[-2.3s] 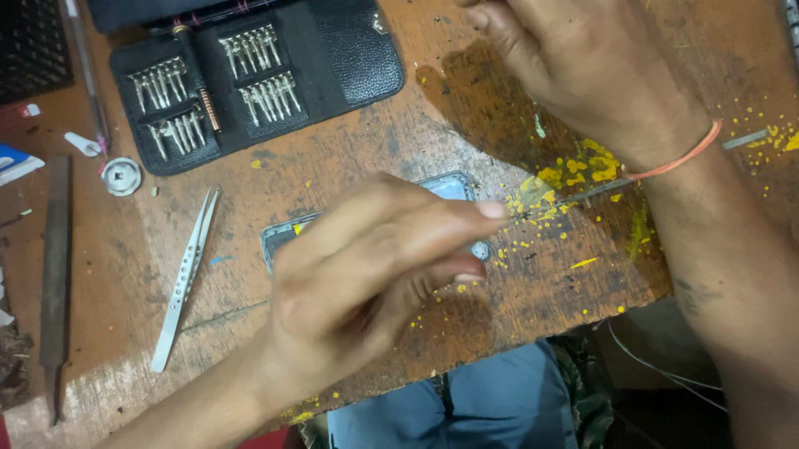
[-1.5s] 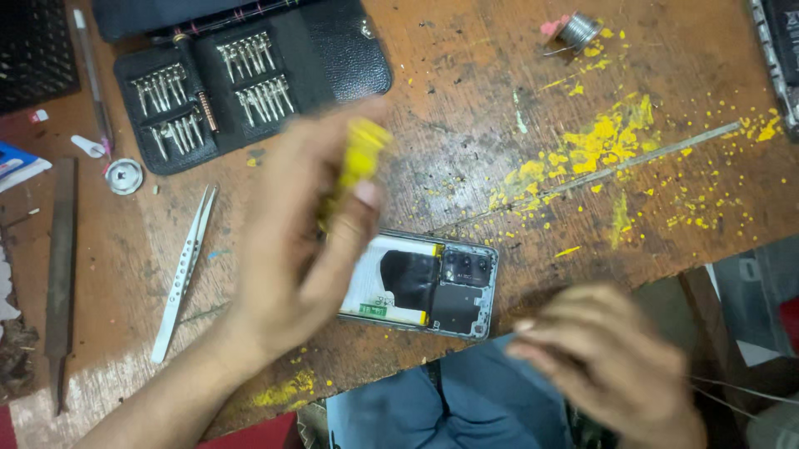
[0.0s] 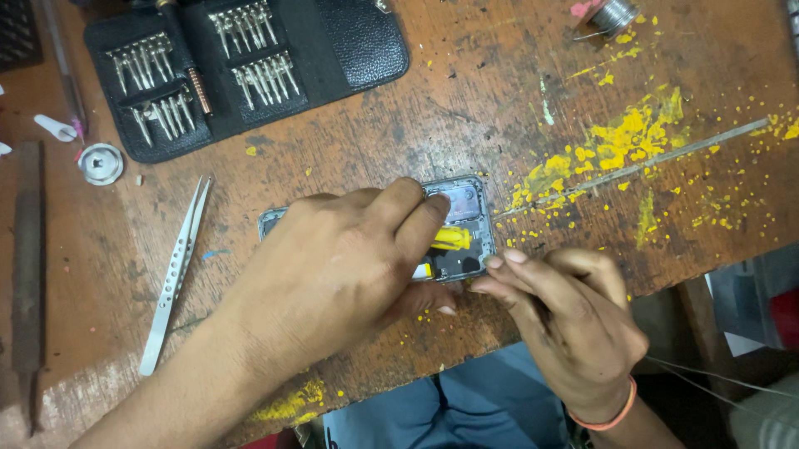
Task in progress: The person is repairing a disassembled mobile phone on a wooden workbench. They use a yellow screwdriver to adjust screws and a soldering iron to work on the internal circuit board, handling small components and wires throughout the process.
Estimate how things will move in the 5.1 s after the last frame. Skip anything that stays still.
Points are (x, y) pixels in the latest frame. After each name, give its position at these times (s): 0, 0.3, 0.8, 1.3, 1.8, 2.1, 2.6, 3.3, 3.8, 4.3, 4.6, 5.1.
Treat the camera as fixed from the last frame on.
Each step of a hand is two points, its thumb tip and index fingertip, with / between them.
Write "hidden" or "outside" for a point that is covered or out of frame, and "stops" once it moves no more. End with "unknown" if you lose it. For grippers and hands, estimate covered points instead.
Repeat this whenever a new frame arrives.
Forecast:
right hand: (483, 276)/(515, 244) (487, 275)/(512, 246) (494, 268)/(515, 239) (486, 279)/(515, 263) (489, 278)/(515, 259) (487, 282)/(514, 261) (489, 283)/(503, 268) (487, 284)/(502, 265) (485, 285)/(501, 265) (483, 284)/(498, 262) (481, 288)/(504, 268) (490, 285)/(501, 270)

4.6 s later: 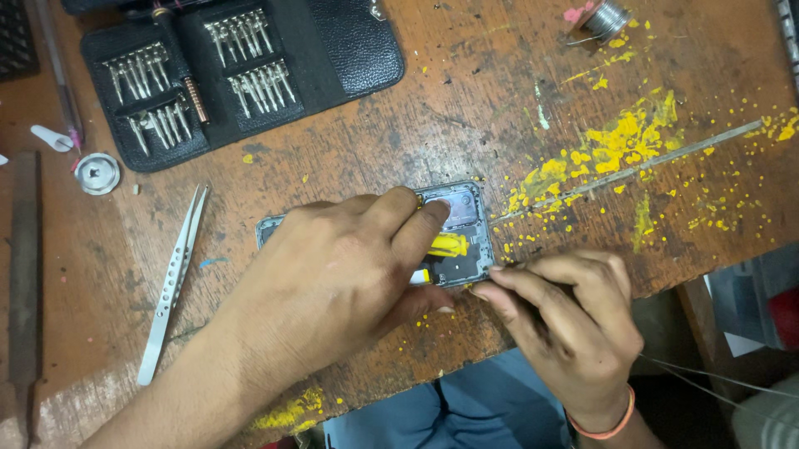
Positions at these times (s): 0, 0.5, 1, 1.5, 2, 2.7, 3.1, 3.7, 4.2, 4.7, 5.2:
yellow screwdriver: (439, 244) (441, 243) (441, 244) (440, 245) (460, 221) (498, 274) (480, 255) (470, 244) (507, 255) (548, 266) (538, 395)
opened phone with white and yellow battery: (375, 248) (376, 246) (376, 247) (375, 248) (377, 246) (386, 248) (387, 248) (384, 248) (383, 250) (389, 253) (404, 254)
left hand: (444, 309)/(429, 215) (445, 309)/(431, 215) (442, 311)/(431, 215) (443, 310)/(433, 214) (440, 259)/(457, 205) (477, 285)/(511, 229) (472, 271)/(503, 209) (468, 273)/(487, 196) (524, 321)/(571, 252) (553, 296)/(632, 206) (570, 311)/(611, 242)
right hand: (478, 290)/(501, 270) (487, 288)/(497, 272) (483, 287)/(493, 265) (482, 288)/(494, 265) (483, 291)/(510, 253) (490, 282)/(509, 256) (481, 284)/(496, 248) (481, 285)/(503, 256) (500, 287)/(522, 265) (509, 291)/(524, 260) (507, 266)/(541, 215)

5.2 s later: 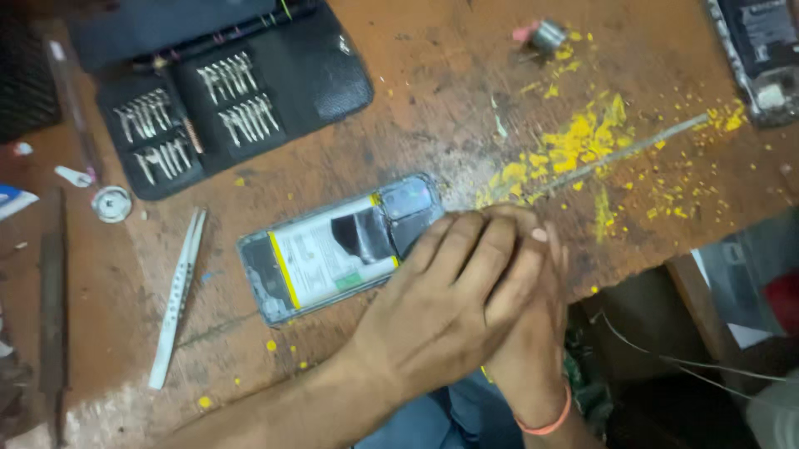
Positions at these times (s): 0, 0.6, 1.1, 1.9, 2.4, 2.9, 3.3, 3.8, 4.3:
yellow screwdriver: (487, 373) (497, 355) (474, 249) (410, 174) (442, 209) (481, 253) (466, 246) (447, 237) (429, 229)
opened phone with white and yellow battery: (347, 248) (347, 248) (347, 248) (331, 241) (338, 233) stops
left hand: (514, 291)/(543, 221) (503, 281)/(525, 212) (501, 290)/(544, 265) (425, 196)/(419, 107) (463, 247)/(483, 176) (480, 278)/(513, 216) (474, 261)/(507, 189) (460, 238)/(487, 180) (456, 250)/(476, 198)
right hand: (460, 251)/(486, 201) (491, 367)/(507, 331) (520, 332)/(554, 265) (442, 254)/(452, 224) (457, 257)/(466, 229) (464, 258)/(476, 230) (455, 254)/(467, 221) (456, 258)/(467, 232) (456, 261)/(464, 227)

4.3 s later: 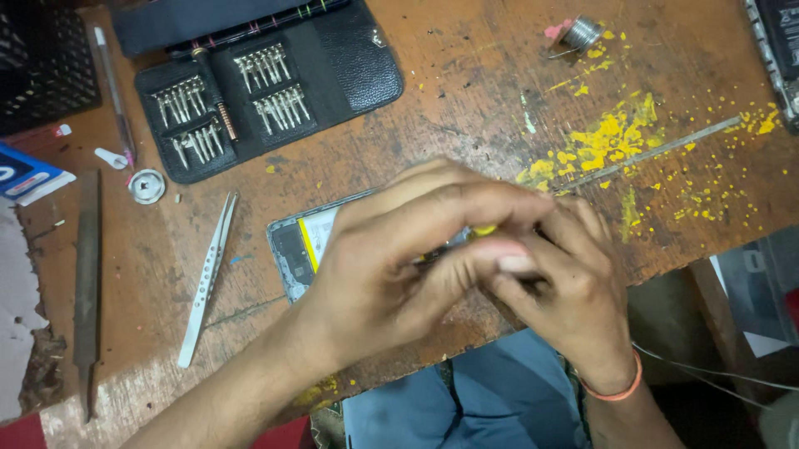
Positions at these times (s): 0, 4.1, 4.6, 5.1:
yellow screwdriver: (482, 231) (497, 217) (479, 202) (356, 168)
left hand: (508, 251)/(529, 203) (461, 239)/(541, 167) (470, 226)/(500, 131) (387, 188)/(331, 109)

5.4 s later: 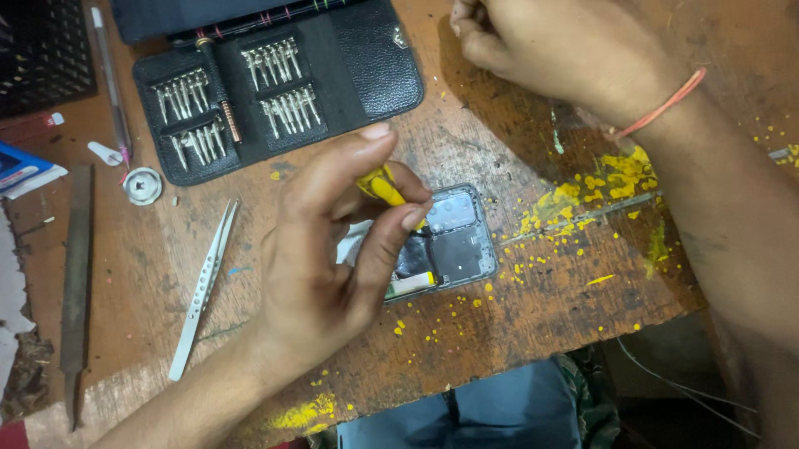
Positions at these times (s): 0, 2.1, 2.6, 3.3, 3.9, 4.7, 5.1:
yellow screwdriver: (388, 193) (466, 227) hidden hidden hidden hidden hidden
left hand: (416, 213)/(374, 142) (479, 256)/(505, 190) (501, 293)/(517, 231) (428, 223)/(416, 178) (437, 232)/(416, 188) (426, 237)/(413, 194) (423, 239)/(412, 196)
right hand: (461, 29)/(473, 17) (506, 89)/(522, 64) (508, 227)/(522, 198) (498, 221)/(503, 216) (485, 234)/(496, 200) (502, 238)/(492, 217) (504, 234)/(486, 208)

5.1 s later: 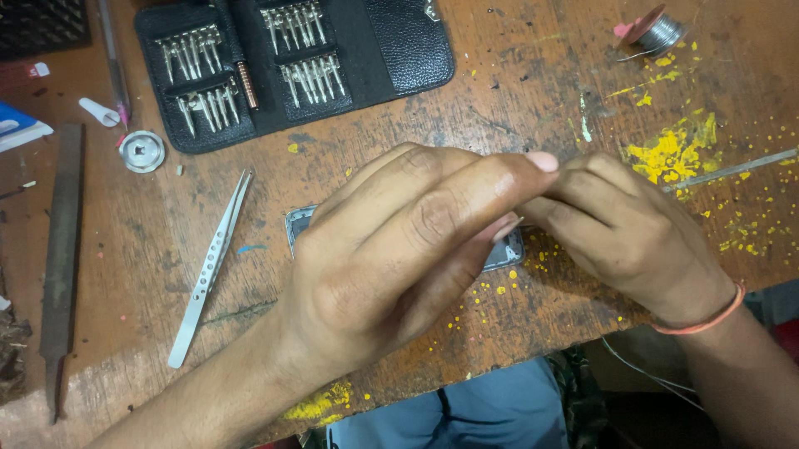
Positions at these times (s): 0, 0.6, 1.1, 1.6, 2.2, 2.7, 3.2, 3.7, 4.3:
left hand: (494, 220)/(517, 170) (504, 228)/(524, 165) (500, 224)/(519, 172) (486, 220)/(518, 167) (511, 239)/(555, 159) (502, 219)/(565, 157) (484, 199)/(541, 138) (479, 213)/(521, 157) (489, 217)/(524, 166)
right hand: (532, 222)/(518, 195) (528, 223)/(526, 200) (545, 230)/(526, 219) (534, 230)/(521, 209) (520, 237)/(520, 210) (509, 242)/(524, 186) (510, 231)/(519, 203) (515, 232)/(529, 203) (523, 238)/(535, 177)

